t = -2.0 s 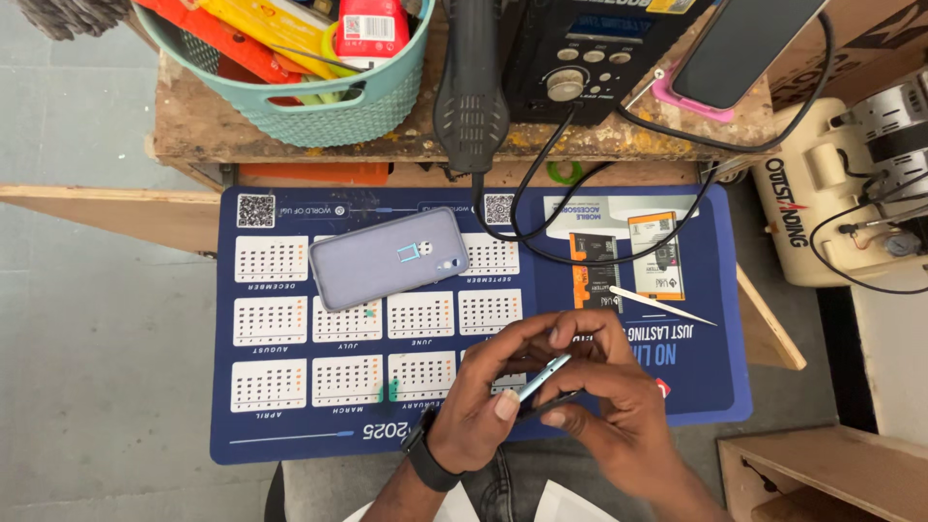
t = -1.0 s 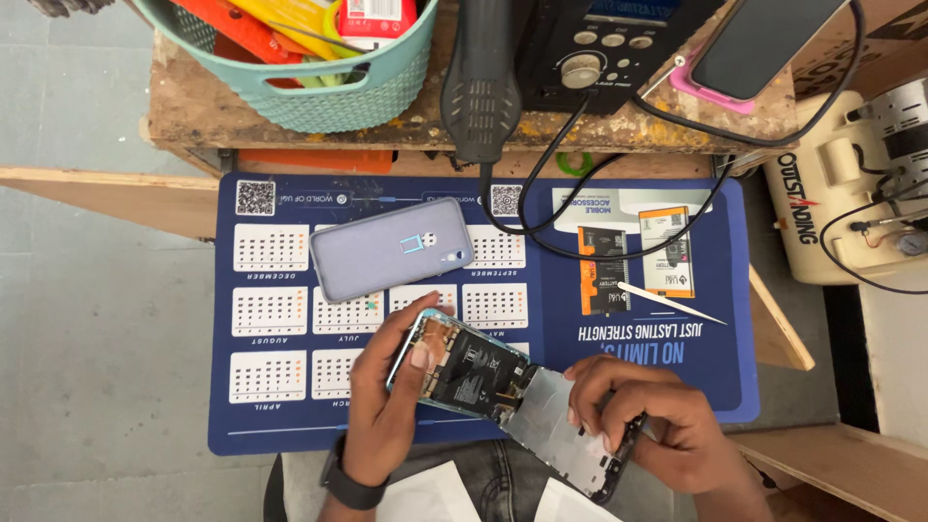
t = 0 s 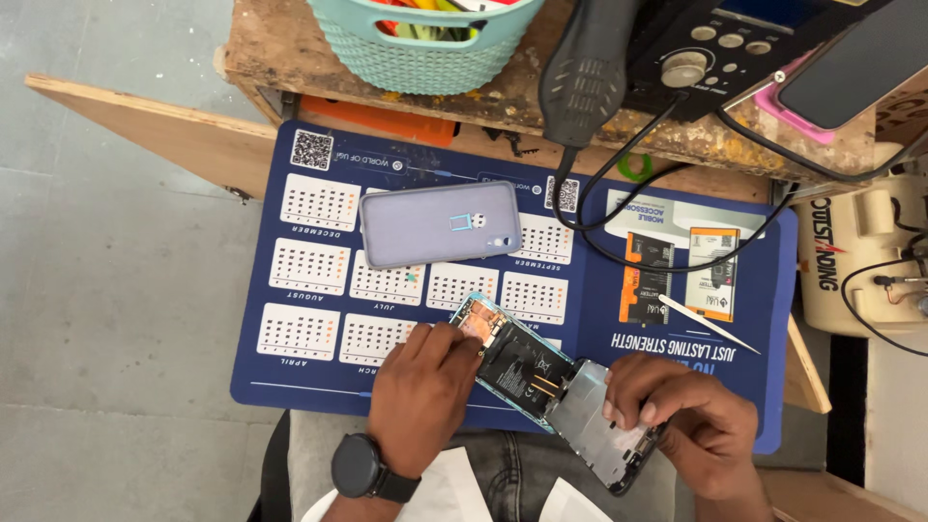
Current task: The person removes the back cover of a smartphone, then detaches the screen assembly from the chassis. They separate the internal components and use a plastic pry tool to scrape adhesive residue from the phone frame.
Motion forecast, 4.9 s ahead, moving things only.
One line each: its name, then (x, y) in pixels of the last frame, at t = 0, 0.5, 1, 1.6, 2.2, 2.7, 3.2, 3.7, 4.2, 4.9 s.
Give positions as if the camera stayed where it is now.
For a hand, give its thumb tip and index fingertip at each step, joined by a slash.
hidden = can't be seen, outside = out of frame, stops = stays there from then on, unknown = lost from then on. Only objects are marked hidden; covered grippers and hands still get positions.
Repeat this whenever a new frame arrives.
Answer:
white metal phone frame: (602, 426) (593, 429) (589, 434) (590, 434) (591, 436) (608, 430) (694, 396) (631, 317) (626, 329) (619, 324)
left hand: (474, 363)/(476, 347) (463, 367)/(456, 369) (448, 366)/(442, 364) (442, 361)/(448, 356) (440, 358)/(460, 352) (472, 357)/(474, 347) (608, 397)/(610, 385) (561, 375)/(568, 358) (516, 361)/(517, 336) (678, 369)/(595, 232)
right hand: (641, 426)/(648, 409) (624, 430)/(630, 418) (615, 429)/(626, 423) (618, 428)/(629, 425) (619, 429)/(628, 426) (658, 418)/(668, 417) (777, 348)/(757, 317) (695, 350)/(601, 302) (683, 365)/(586, 317) (640, 386)/(610, 356)

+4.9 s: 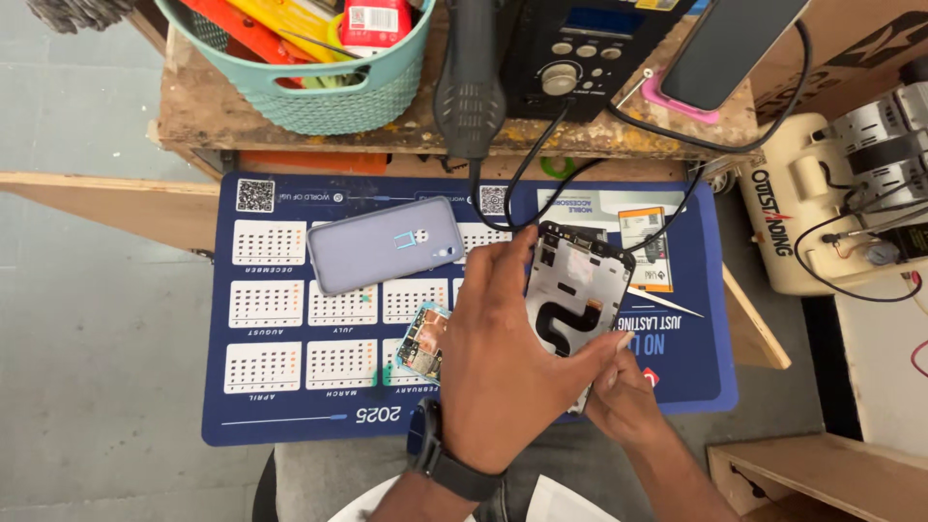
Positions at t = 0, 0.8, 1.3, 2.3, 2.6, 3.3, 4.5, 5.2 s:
white metal phone frame: (574, 310) (586, 309) (584, 319) (565, 377) (563, 381) (538, 353) (563, 401) (552, 372)
black dotted screen panel: hidden (633, 270) (634, 308) (670, 370) (680, 372) (762, 329) (689, 320) (663, 302)
left hand: (619, 337)/(524, 227) (622, 353)/(540, 238) (603, 390)/(551, 241) (583, 450)/(531, 286) (589, 448)/(529, 281) (567, 406)/(483, 246) (601, 454)/(545, 334) (579, 421)/(519, 263)
right hand: (612, 368)/(581, 346) (603, 367)/(585, 319) (615, 397)/(620, 313) (637, 443)/(624, 319) (641, 446)/(629, 319) (714, 407)/(713, 276) (594, 345)/(642, 281) (590, 334)/(620, 314)

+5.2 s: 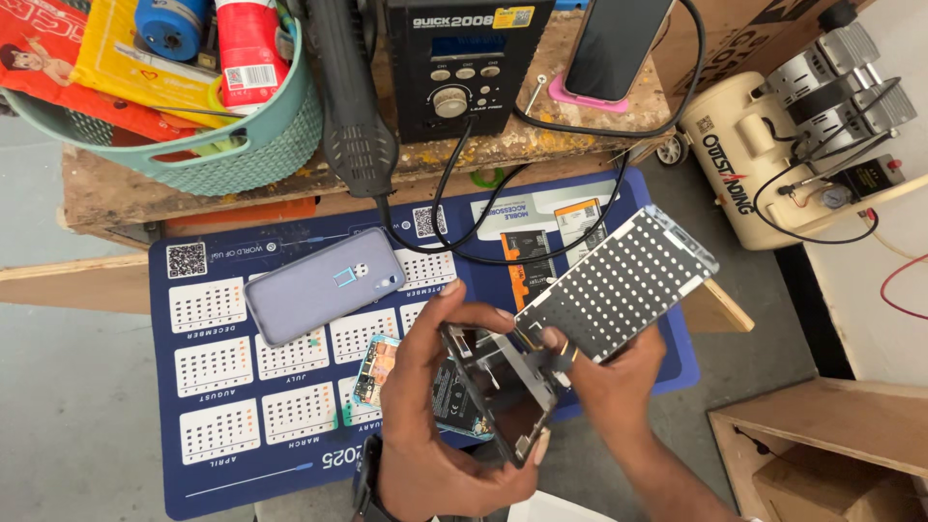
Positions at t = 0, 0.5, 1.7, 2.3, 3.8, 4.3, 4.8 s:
white metal phone frame: (500, 389) (507, 328) (501, 397) (536, 452) (519, 386) (507, 292) (488, 286)
black dotted screen panel: (616, 290) (554, 285) (548, 284) (561, 274) (581, 267) (574, 276) (562, 272)
left hand: (534, 432)/(452, 286) (534, 349)/(479, 258) (511, 388)/(528, 332) (519, 403)/(511, 382) (515, 382)/(514, 364) (520, 326)/(489, 278) (495, 310)/(470, 267)
right hand: (552, 333)/(579, 308) (524, 356)/(547, 287) (556, 355)/(552, 270) (541, 328)/(549, 278) (546, 321)/(572, 271) (531, 349)/(571, 274) (562, 339)/(575, 269)

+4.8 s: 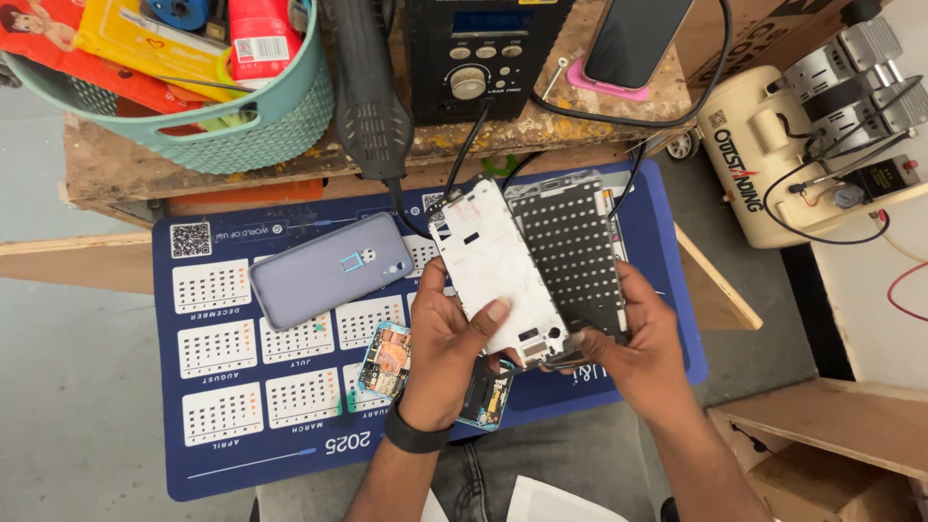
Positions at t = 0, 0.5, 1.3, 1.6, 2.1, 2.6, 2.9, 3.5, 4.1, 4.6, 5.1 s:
white metal phone frame: (496, 276) (508, 285) (502, 280) (381, 272) (405, 266) (299, 264) (248, 269) (390, 327) (418, 338) (432, 306) (468, 282)
black dotted screen panel: (571, 264) (580, 300) (575, 359) (547, 295) (614, 268) (583, 275) (542, 303) (563, 333) (544, 327) stops
thin white pry tool: (626, 285) (626, 285) (626, 285) (626, 285) (626, 285) (626, 285) (626, 285) (626, 285) (595, 271) (621, 238) (554, 251)
left hand: (504, 301)/(478, 256) (516, 310)/(491, 256) (504, 307)/(454, 251) (404, 298)/(344, 262) (413, 301)/(381, 252) (321, 298)/(270, 252) (286, 300)/(238, 260) (396, 319)/(388, 331) (415, 337)/(393, 348) (424, 315)/(414, 311) (494, 345)/(477, 303)
right hand: (569, 332)/(585, 262) (581, 342)/(581, 302) (578, 368)/(571, 358) (572, 316)/(564, 299) (585, 300)/(580, 285) (578, 284)/(571, 269) (548, 304)/(545, 291) (600, 334)/(608, 324) (596, 303)/(597, 275) (632, 274)/(626, 255) (538, 285)/(549, 271)

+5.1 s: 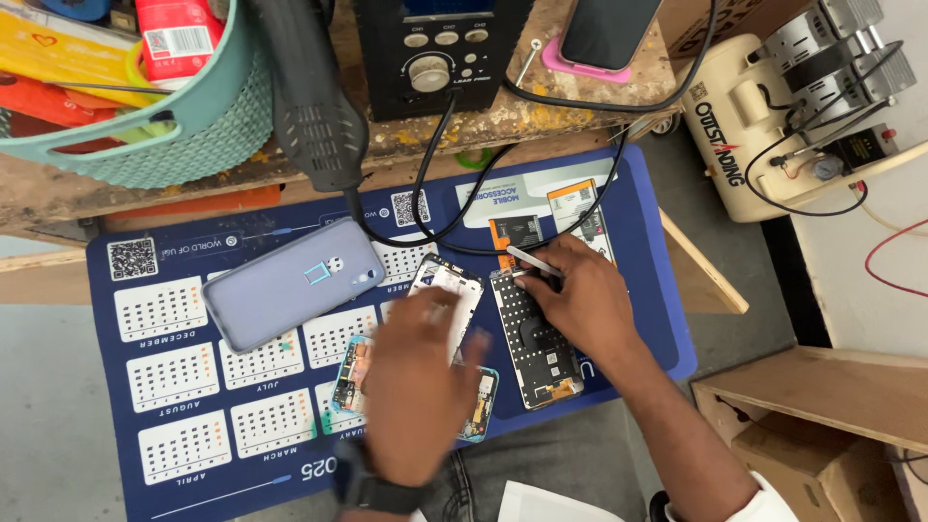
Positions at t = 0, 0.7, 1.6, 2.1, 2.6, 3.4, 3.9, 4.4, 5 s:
white metal phone frame: (439, 312) (406, 330) stops
thin white pry tool: (535, 262) (525, 249) (473, 306) (490, 308) (500, 305) (485, 376) (483, 393) (481, 414) (538, 347)
left hand: (478, 349)/(459, 305) (525, 390)/(528, 330) (486, 310)/(490, 300) (497, 325)/(492, 310) (495, 326)/(487, 302) (493, 339)/(511, 337) (496, 347)/(513, 342) (499, 344)/(504, 340) (508, 354)/(508, 348)
right hand: (522, 280)/(533, 264) (525, 267)/(531, 261) (506, 299)/(504, 312) (510, 301)/(509, 314) (518, 301)/(514, 308) (531, 315)/(533, 319) (533, 324)/(533, 331) (521, 341)/(520, 330) (538, 330)/(537, 332)

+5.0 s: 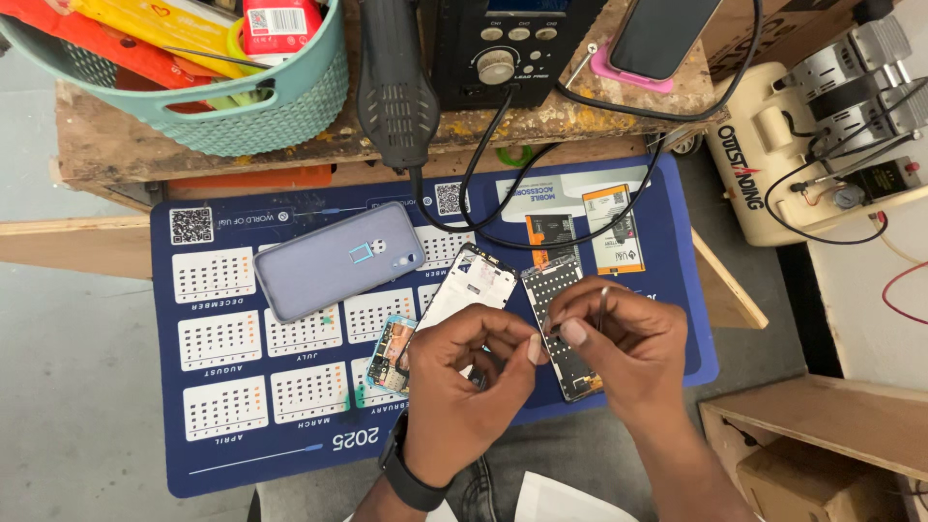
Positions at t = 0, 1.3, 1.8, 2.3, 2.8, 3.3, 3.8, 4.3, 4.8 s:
light blue phone body with battery: (394, 355) (394, 355) (394, 355) (394, 355) (394, 355) (394, 355) (394, 355) (394, 355) (450, 370)
white metal phone frame: (463, 299) (463, 299) (463, 299) (463, 299) (463, 299) (441, 312) (461, 302) (295, 363) (282, 366)
black dotted screen panel: (563, 331) (563, 331) (563, 331) (563, 331) (563, 331) (563, 331) (567, 323) (610, 301) (644, 287)
thin white pry tool: (602, 309) (554, 330) (575, 304) (547, 287) (360, 255) (599, 275) (598, 307) (639, 292) hidden
left hand: (537, 344)/(536, 338) (543, 364)/(537, 363) (527, 355)/(520, 373) (488, 335)/(471, 344) (242, 330)/(231, 312) (479, 333)/(426, 289) (481, 345)/(431, 280) (261, 389)/(360, 293) (273, 391)/(337, 327)
right hand: (565, 324)/(565, 326) (550, 346)/(549, 339) (573, 327)/(561, 327) (534, 309)/(533, 299) (367, 265)/(359, 255) (588, 288)/(590, 276) (557, 349)/(606, 292) (607, 338)/(636, 280) (488, 436)/(500, 348)

